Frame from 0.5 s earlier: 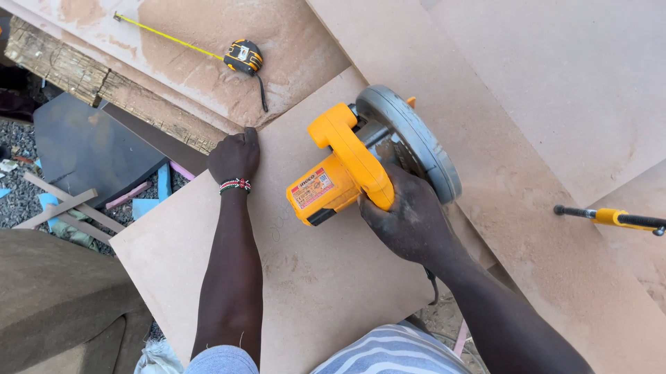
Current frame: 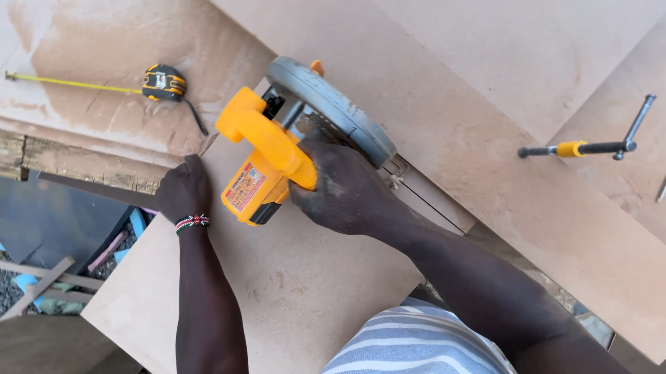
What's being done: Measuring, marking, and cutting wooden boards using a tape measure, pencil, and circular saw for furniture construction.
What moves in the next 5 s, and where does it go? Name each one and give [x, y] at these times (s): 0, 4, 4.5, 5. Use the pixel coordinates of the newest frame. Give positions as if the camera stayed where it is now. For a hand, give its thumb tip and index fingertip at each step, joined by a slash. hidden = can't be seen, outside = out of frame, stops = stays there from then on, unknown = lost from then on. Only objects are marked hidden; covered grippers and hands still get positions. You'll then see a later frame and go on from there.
yellow circular saw: [297, 140] hidden hidden outside
square wooden board: [281, 265] [250, 301] [282, 286] [284, 281]
left hand: [191, 163]/[197, 181] [116, 295]/[130, 292] [181, 253]/[188, 250] [205, 242]/[213, 269]

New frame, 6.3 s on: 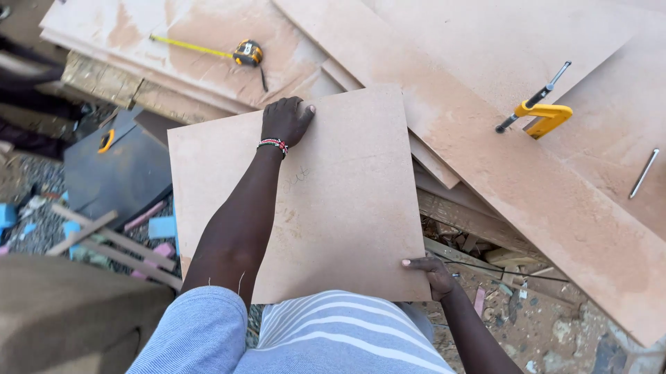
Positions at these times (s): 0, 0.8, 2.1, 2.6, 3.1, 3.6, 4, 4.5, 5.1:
square wooden board: [297, 197] [320, 139] [310, 130] [281, 88] [281, 88] [281, 88] [281, 88] [289, 72] [340, 64]
yellow and black tape measure: [248, 54] [248, 54] outside [325, 150] [344, 179] [384, 113] [368, 94] [365, 102] [365, 138]
silver pencil: [643, 173] [643, 173] [643, 173] [643, 173] [630, 148] [653, 122] [437, 25] [419, 26] [477, 70]
left hand: [314, 106]/[301, 102] [373, 77]/[375, 48] outside [319, 139]/[318, 137] [349, 173]/[355, 175] [385, 106]/[384, 107] [382, 92]/[381, 103] [379, 94]/[380, 105] [370, 131]/[371, 136]
right hand: [408, 280]/[396, 267] [381, 233]/[383, 220] [390, 200]/[376, 207] [399, 173]/[390, 174] [622, 163]/[625, 180] [650, 136]/[642, 146] [420, 12]/[423, 15] [413, 31]/[415, 30] [460, 77]/[469, 69]

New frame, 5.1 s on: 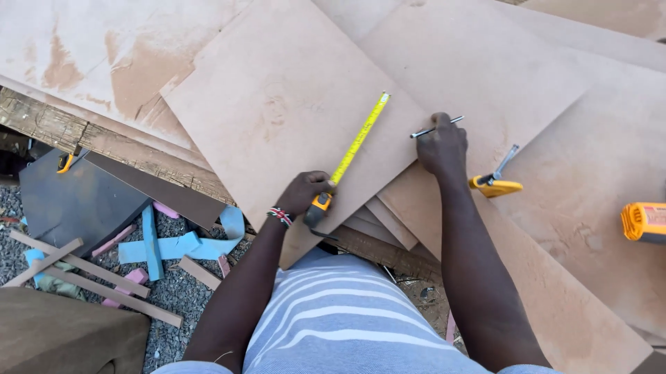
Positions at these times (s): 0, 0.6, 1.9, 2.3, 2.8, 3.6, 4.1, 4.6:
square wooden board: [295, 119] [272, 159] [261, 184] stops
yellow and black tape measure: [318, 207] [270, 240] [293, 265] stops
silver pencil: [435, 127] [407, 208] [410, 187] [412, 197] stops
left hand: [328, 188]/[330, 192] [288, 223]/[290, 225] [307, 228]/[303, 239] stops
right hand: [418, 133]/[429, 122] [398, 202]/[401, 183] [389, 191]/[390, 185] [386, 194]/[387, 190] stops

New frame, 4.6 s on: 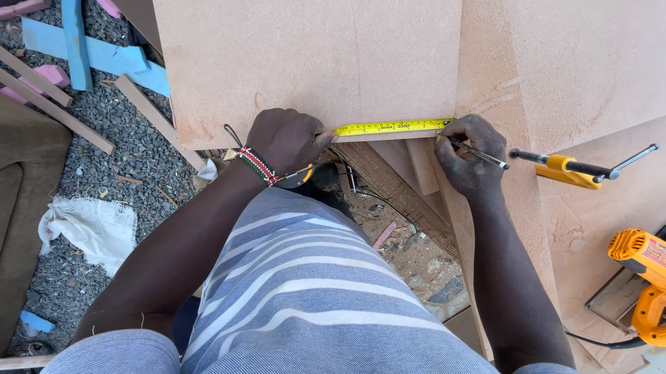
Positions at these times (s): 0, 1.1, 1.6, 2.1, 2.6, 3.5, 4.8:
yellow and black tape measure: [297, 177] [281, 41] outside outside outside outside outside
silver pencil: [480, 154] [481, 30] outside outside outside outside outside
left hand: [325, 133]/[316, 144] outside/[304, 11] outside outside outside outside outside
right hand: [440, 133]/[443, 132] outside outside outside outside outside outside

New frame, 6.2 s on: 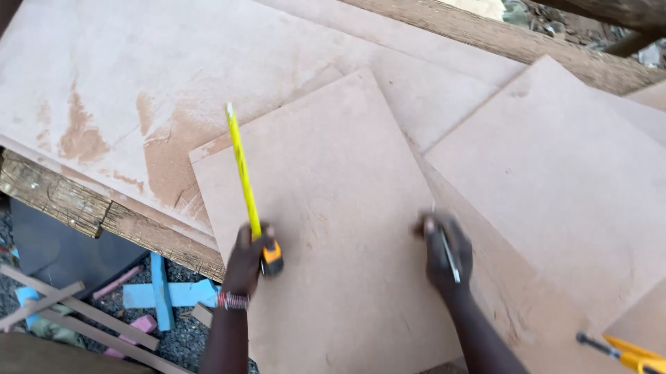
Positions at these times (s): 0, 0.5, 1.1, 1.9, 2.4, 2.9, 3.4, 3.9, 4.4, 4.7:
square wooden board: [328, 229] [351, 300] [327, 232] [166, 228] [190, 188] [190, 174] [188, 184] stops
yellow and black tape measure: [270, 257] outside outside outside outside outside outside outside stops
silver pencil: [448, 253] outside hidden hidden hidden outside outside outside [653, 331] [650, 330]
yellow C-clamp: [630, 355] [630, 355] [630, 355] [630, 355] [630, 355] [630, 355] [630, 355] outside [636, 333] [599, 307]
left hand: [274, 245]/[269, 238] outside [246, 295]/[256, 298] [92, 303]/[125, 312] [138, 266]/[170, 269] [169, 270]/[175, 288] [465, 357]/[477, 342] outside/[655, 333] outside/[613, 358] outside
right hand: [434, 241]/[421, 236] outside outside outside outside outside outside [635, 351]/[646, 342] [596, 323]/[609, 313] [575, 310]/[597, 308]

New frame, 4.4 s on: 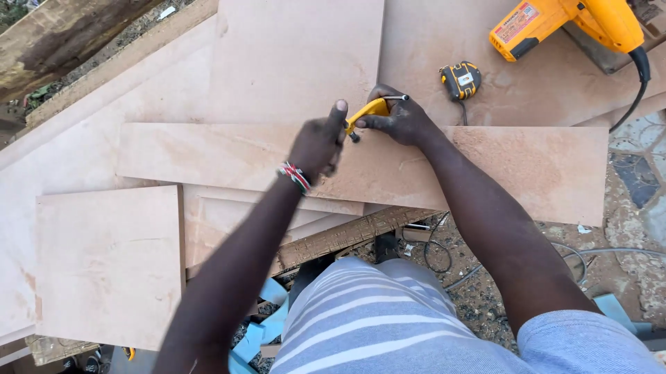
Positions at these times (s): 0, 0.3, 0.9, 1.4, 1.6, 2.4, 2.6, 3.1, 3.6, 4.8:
silver pencil: [395, 98] [392, 99] [385, 102] [386, 115] [395, 124] [429, 157] [426, 153] [429, 204] [383, 229] [259, 274]
yellow C-clamp: [366, 111] [337, 117] [362, 112] [359, 107] [414, 73] [415, 84] stops
long wooden plank: [364, 166] [364, 166] [364, 166] [364, 166] [364, 166] [333, 176] [330, 179] [295, 206] [226, 240] [48, 280]
left hand: [342, 105]/[348, 140] [373, 74]/[381, 68] [363, 130]/[317, 99] [324, 191]/[307, 166] [303, 239]/[297, 229] [361, 219]/[364, 219] [354, 217]/[350, 217] [270, 223]/[284, 212] [221, 260]/[236, 247] [175, 304]/[166, 290]
right hand: [359, 126]/[369, 112] [363, 129]/[369, 115] [351, 125]/[362, 112] [365, 111]/[375, 111] [420, 53]/[438, 69] [412, 152]/[431, 156] [407, 149]/[433, 164] [410, 196]/[427, 210] [357, 217]/[375, 227] [256, 260]/[249, 255]

